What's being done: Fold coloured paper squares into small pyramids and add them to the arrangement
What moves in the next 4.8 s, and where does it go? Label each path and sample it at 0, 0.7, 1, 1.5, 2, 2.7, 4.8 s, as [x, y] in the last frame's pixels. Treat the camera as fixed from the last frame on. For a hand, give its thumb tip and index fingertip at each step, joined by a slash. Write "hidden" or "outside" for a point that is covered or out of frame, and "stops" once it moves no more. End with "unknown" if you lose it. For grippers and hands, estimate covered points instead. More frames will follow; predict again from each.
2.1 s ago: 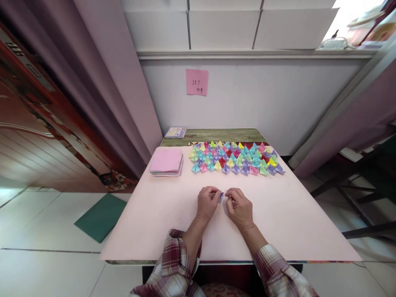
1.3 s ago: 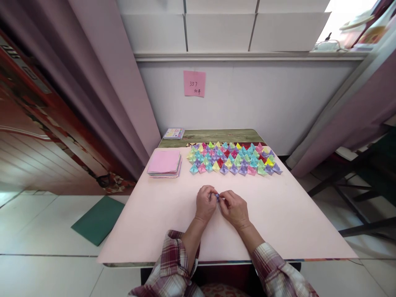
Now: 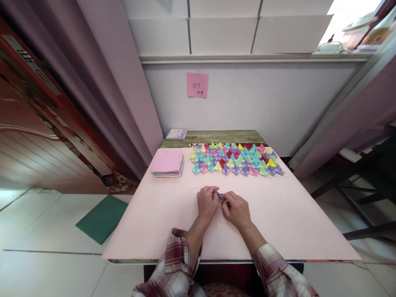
purple folded paper pyramid: [220, 196] [220, 196] [220, 196] [222, 198] [224, 198] [223, 198] [280, 177]
right hand: [226, 202]/[222, 201] [226, 203]/[222, 202] [225, 201]/[223, 202] [227, 198]/[225, 197] [225, 198]/[223, 195] [226, 198]/[225, 199] [292, 191]/[290, 193]

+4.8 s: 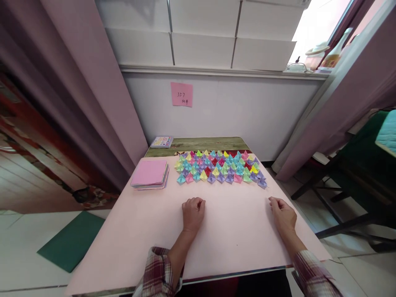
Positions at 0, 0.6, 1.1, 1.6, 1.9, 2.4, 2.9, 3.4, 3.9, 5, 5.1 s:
pink paper square: [149, 172] [149, 172] [149, 172] [152, 172] [153, 173] [149, 174] [178, 177] [213, 204] [212, 202] [217, 204] [217, 202]
left hand: [202, 202]/[203, 207] [160, 186]/[159, 184] [160, 187]/[154, 183] [163, 179]/[157, 177] [161, 176]/[155, 176] [151, 178]/[148, 182] [182, 192]/[186, 190] [213, 218]/[214, 208] [215, 233]/[216, 211] [207, 211]/[207, 213] [207, 208]/[205, 212]
right hand: [272, 198]/[271, 200] [262, 201]/[263, 205] [263, 202]/[262, 204] [260, 204]/[261, 206] [261, 204]/[262, 206] [262, 206]/[262, 208] [262, 204]/[261, 206] [235, 221]/[231, 207] [221, 223]/[216, 222] [231, 207]/[229, 205] [231, 205]/[229, 202]

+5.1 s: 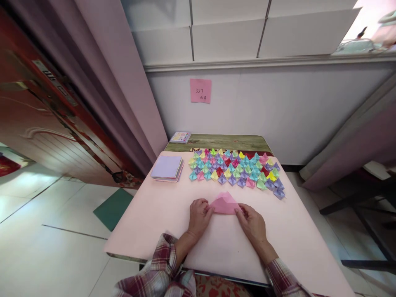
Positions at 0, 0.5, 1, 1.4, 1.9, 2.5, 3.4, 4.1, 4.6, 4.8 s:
left hand: [213, 208]/[210, 212] [207, 212]/[207, 207] [227, 225]/[232, 215] [218, 217]/[211, 197] [221, 222]/[223, 224] [214, 220]/[220, 221] [212, 206]/[211, 206] [215, 213]/[221, 211] [214, 213]/[220, 205] [214, 213]/[216, 204]
right hand: [238, 210]/[237, 206] [238, 209]/[240, 202] [238, 210]/[238, 204] [237, 213]/[238, 209] [238, 219]/[230, 209] [240, 220]/[236, 213] [235, 207]/[239, 208] [230, 205]/[235, 196] [229, 206]/[231, 199] [231, 206]/[232, 206]

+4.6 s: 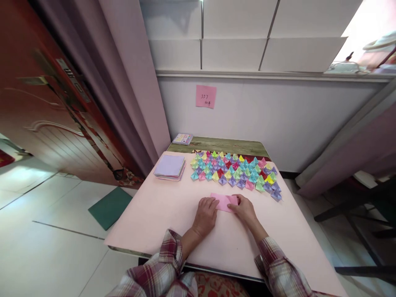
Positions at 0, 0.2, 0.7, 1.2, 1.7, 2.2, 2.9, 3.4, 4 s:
pink paper square: [224, 202] [226, 201] [225, 207] [222, 204] [222, 201] [223, 203] [225, 207] [222, 206] [221, 209]
left hand: [215, 210]/[221, 202] [216, 210]/[217, 201] [227, 210]/[227, 210] [221, 206]/[222, 207] [224, 207]/[224, 206] [229, 212]/[227, 210] [229, 214]/[226, 209] [221, 209]/[221, 208] [215, 206]/[218, 206]
right hand: [229, 205]/[231, 198] [232, 204]/[233, 205] [230, 212]/[232, 211] [239, 212]/[236, 201] [231, 213]/[232, 213] [233, 212]/[235, 204] [231, 213]/[231, 215] stops

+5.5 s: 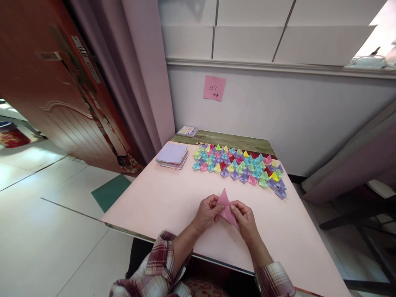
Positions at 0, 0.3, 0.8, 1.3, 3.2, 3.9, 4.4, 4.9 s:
pink paper square: [226, 208] [225, 209] [224, 210] [225, 210] [231, 187] [235, 187] [228, 180] [226, 182]
left hand: [225, 205]/[224, 205] [225, 205]/[224, 205] [220, 200]/[222, 205] [220, 201]/[221, 206] [225, 182]/[227, 180] [231, 188]/[231, 182] [226, 180]/[224, 182] [227, 181]/[228, 185]

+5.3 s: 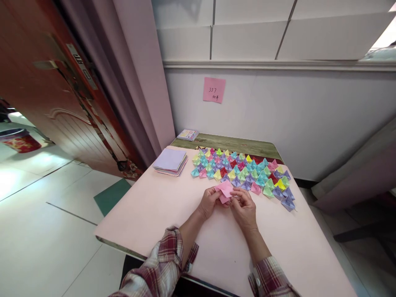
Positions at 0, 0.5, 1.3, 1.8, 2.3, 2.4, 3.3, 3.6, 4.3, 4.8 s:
left hand: [224, 191]/[228, 192] [223, 191]/[230, 197] [228, 196]/[231, 198] [228, 196]/[231, 198] [229, 197]/[228, 186] [229, 198]/[226, 182] [229, 199]/[228, 188] [229, 198]/[227, 185] [228, 197]/[227, 188] [229, 195]/[227, 197]
right hand: [233, 197]/[231, 194] [230, 196]/[235, 189] [231, 198]/[231, 192] [231, 197]/[228, 194] [229, 197]/[230, 189] [229, 197]/[229, 191] [237, 194]/[237, 187] [239, 195]/[237, 192] [231, 197]/[232, 192] [231, 196]/[230, 197]

